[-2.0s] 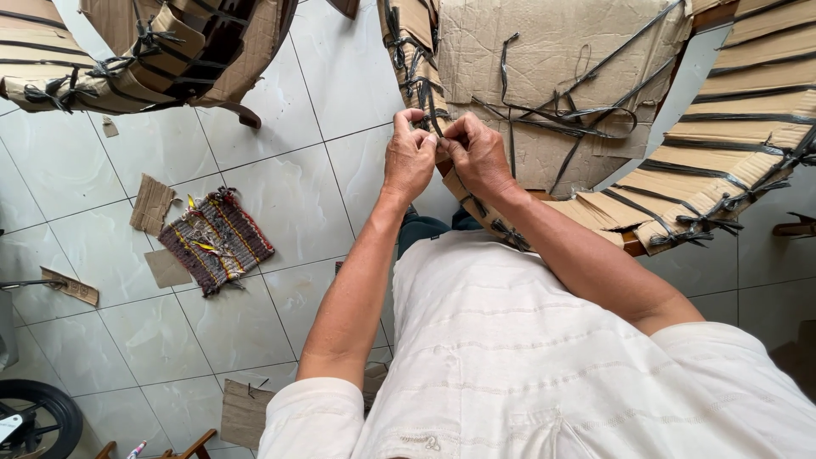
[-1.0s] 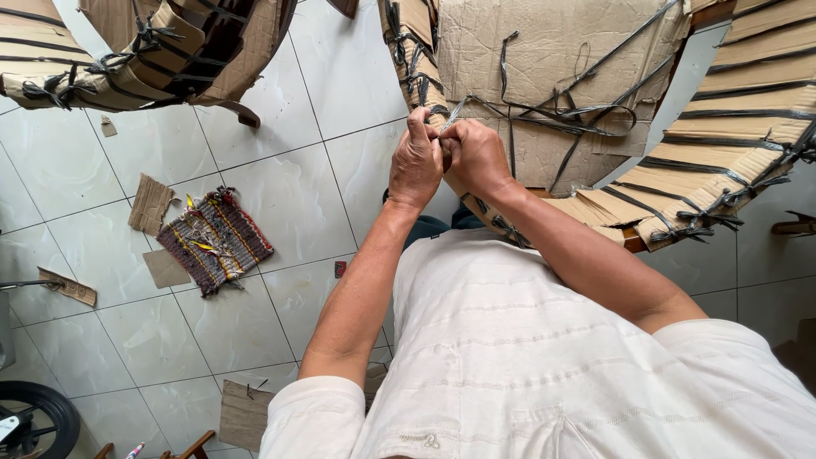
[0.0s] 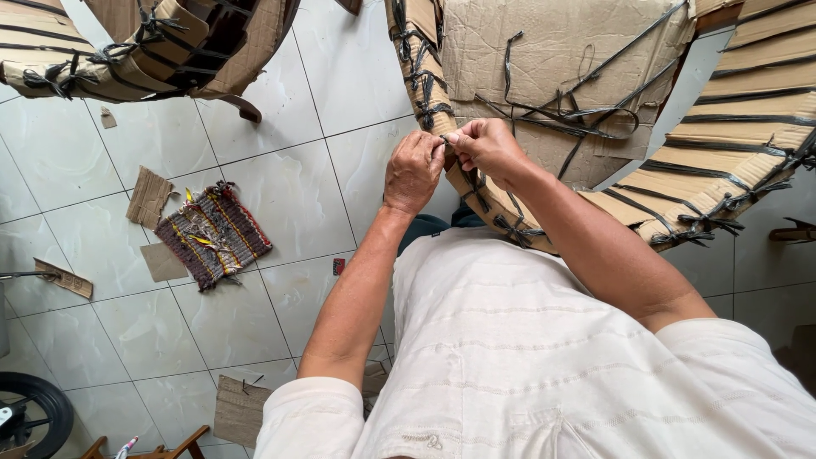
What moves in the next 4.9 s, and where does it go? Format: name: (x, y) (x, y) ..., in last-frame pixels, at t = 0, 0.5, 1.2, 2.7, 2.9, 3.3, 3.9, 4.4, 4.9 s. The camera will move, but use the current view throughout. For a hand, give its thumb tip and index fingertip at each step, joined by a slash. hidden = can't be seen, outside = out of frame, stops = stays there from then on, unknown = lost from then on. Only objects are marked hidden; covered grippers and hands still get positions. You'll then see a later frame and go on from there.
long black plastic string: (576, 119) (576, 119) (576, 119) (565, 97) (549, 73) (582, 31) (366, 180) (440, 173) (567, 140)
left hand: (441, 145)/(441, 144) (428, 161)/(426, 164) (426, 162)/(427, 170) (422, 71)/(382, 54) (423, 70)/(383, 53) (431, 73)/(385, 47) (344, 156)/(368, 165) (280, 117)/(301, 125) (255, 108)/(279, 117)
right hand: (448, 136)/(452, 141) (459, 129)/(467, 139) (459, 132)/(466, 142) (495, 97)/(501, 83) (496, 67)/(491, 57) (610, 27)/(607, 18) (386, 191)/(381, 187) (485, 206)/(481, 214) (650, 161)/(638, 176)

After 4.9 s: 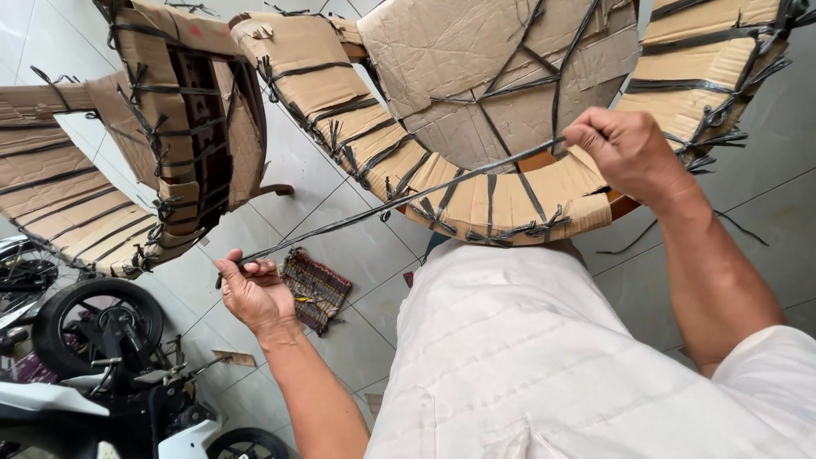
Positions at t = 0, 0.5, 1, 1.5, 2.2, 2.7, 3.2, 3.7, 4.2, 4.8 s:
long black plastic string: (427, 191) (473, 159) (439, 145) (425, 167) (481, 119) (486, 112) (457, 124) (450, 126) (459, 125) (437, 174)
left hand: (214, 262)/(237, 253) (204, 273)/(225, 267) (361, 219)/(365, 211) (403, 196)/(399, 188) (335, 219)/(350, 221) (415, 257)/(423, 258) (450, 188)/(430, 173) (453, 184)/(425, 167) (461, 172)/(458, 167) (428, 184)/(434, 196)
right hand: (562, 132)/(564, 147) (636, 76)/(656, 98) (487, 113)/(469, 77) (456, 159)/(457, 164) (495, 113)/(497, 118) (461, 150)/(463, 158) (448, 164)/(444, 172) (444, 170)/(438, 169) (440, 168)/(435, 171) (467, 171)/(468, 169)

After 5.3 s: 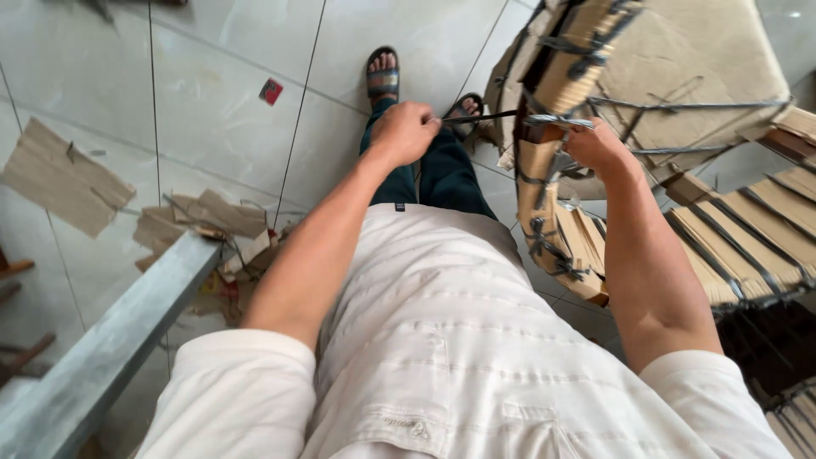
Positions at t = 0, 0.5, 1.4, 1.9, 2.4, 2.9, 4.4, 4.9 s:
long black plastic string: (491, 116) (598, 151) (584, 182) (567, 185) (576, 181) (570, 170) (577, 168) (574, 162)
left hand: (438, 120)/(434, 133) (508, 137)/(500, 151) (562, 172)/(556, 177) (562, 192)/(571, 174) (575, 176)/(573, 176) (585, 178)/(584, 181) (555, 149)/(552, 147) (555, 151)/(551, 148)
right hand: (569, 144)/(571, 146) (650, 162)/(629, 178) (608, 192)/(605, 201) (574, 199)/(574, 208) (623, 181)/(617, 159) (591, 167)/(578, 154) (643, 177)/(628, 185) (642, 167)/(648, 160)

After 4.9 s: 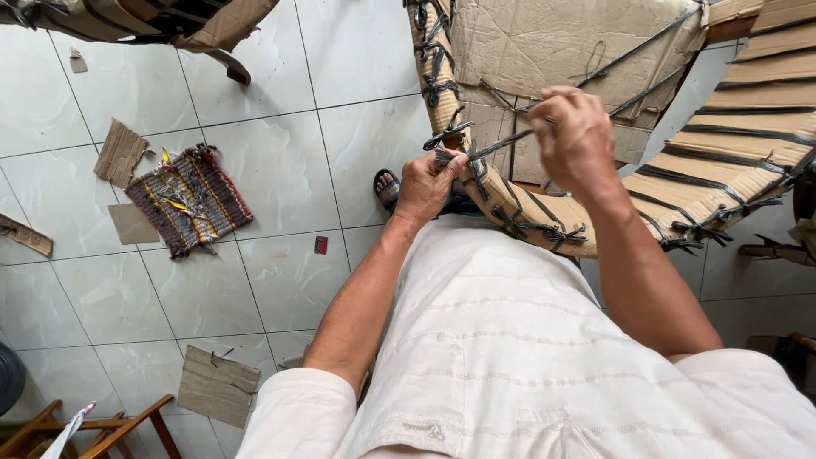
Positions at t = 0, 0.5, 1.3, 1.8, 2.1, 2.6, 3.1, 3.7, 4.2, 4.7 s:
long black plastic string: (485, 150) (470, 160) (454, 154) (458, 151) (453, 157) (456, 162) (450, 174) (449, 162) (450, 165) (467, 155)
left hand: (465, 151)/(465, 152) (461, 147)/(463, 151) (450, 122)/(455, 144) (458, 123)/(451, 132) (439, 135)/(438, 130) (460, 172)/(448, 169) (443, 177)/(444, 187) (442, 157)/(456, 156) (445, 171)/(441, 175) (435, 156)/(432, 174)
right hand: (534, 123)/(534, 116) (478, 151)/(474, 152) (457, 164)/(454, 153) (461, 160)/(460, 158) (458, 167)/(457, 173) (458, 162)/(456, 170) (453, 162)/(451, 169) (454, 160)/(455, 170) (458, 157)/(458, 161) (482, 146)/(485, 147)

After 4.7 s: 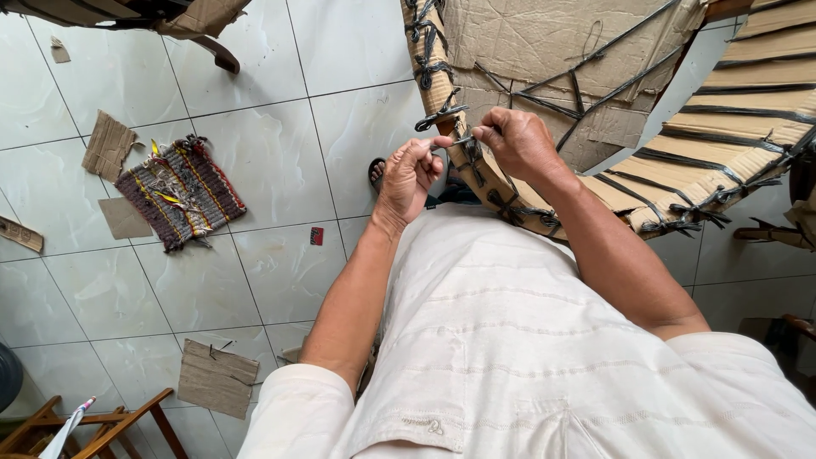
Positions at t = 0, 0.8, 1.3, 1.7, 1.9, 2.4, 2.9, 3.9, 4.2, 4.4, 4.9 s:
long black plastic string: (462, 142) (478, 140) (468, 126) (456, 125) (457, 123) (459, 127) (457, 126) (465, 131) stops
left hand: (429, 142)/(426, 161) (476, 144)/(478, 136) (467, 135)/(467, 137) (456, 124)/(455, 125) (453, 122)/(450, 117) (457, 145)/(447, 125) (452, 145)/(448, 127) (467, 148)/(455, 137) (461, 147)/(456, 137) (455, 144)/(454, 138) (433, 156)/(436, 154)
right hand: (477, 132)/(480, 134) (491, 143)/(498, 146) (466, 128)/(454, 119) (465, 132)/(462, 131) (459, 136)/(461, 130) (465, 127)/(463, 122) (464, 139)/(460, 134) (464, 133)/(460, 138) (466, 134)/(462, 138) (465, 131)/(463, 133) (479, 122)/(481, 128)

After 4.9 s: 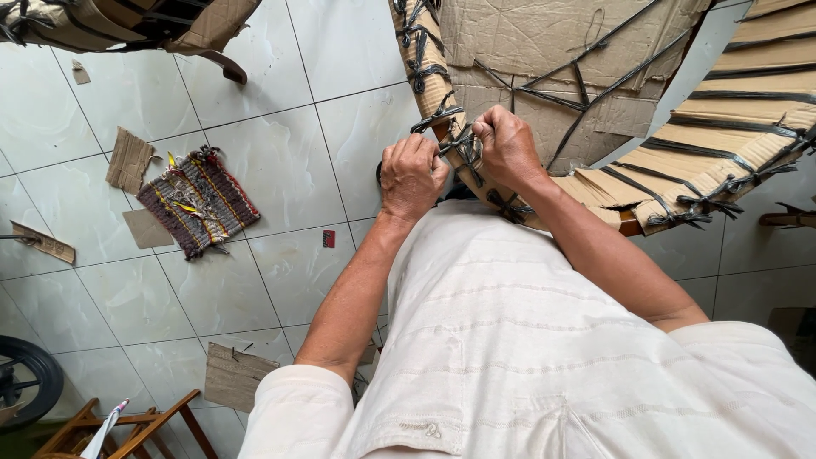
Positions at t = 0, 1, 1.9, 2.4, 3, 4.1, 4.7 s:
chair wrapped in cardboard with darker brown seat: (134, 22) (134, 22) (134, 22) (134, 22) (134, 22) outside outside
left hand: (431, 161)/(434, 159) (388, 226)/(388, 231) (365, 275)/(373, 277) (312, 271)/(322, 267) (185, 194)/(191, 189) outside/(116, 7) outside
right hand: (476, 125)/(479, 130) (508, 179)/(501, 174) (506, 185)/(507, 172) (544, 159)/(554, 167) (501, 51)/(501, 66) (349, 33)/(372, 27) (402, 239)/(426, 247)

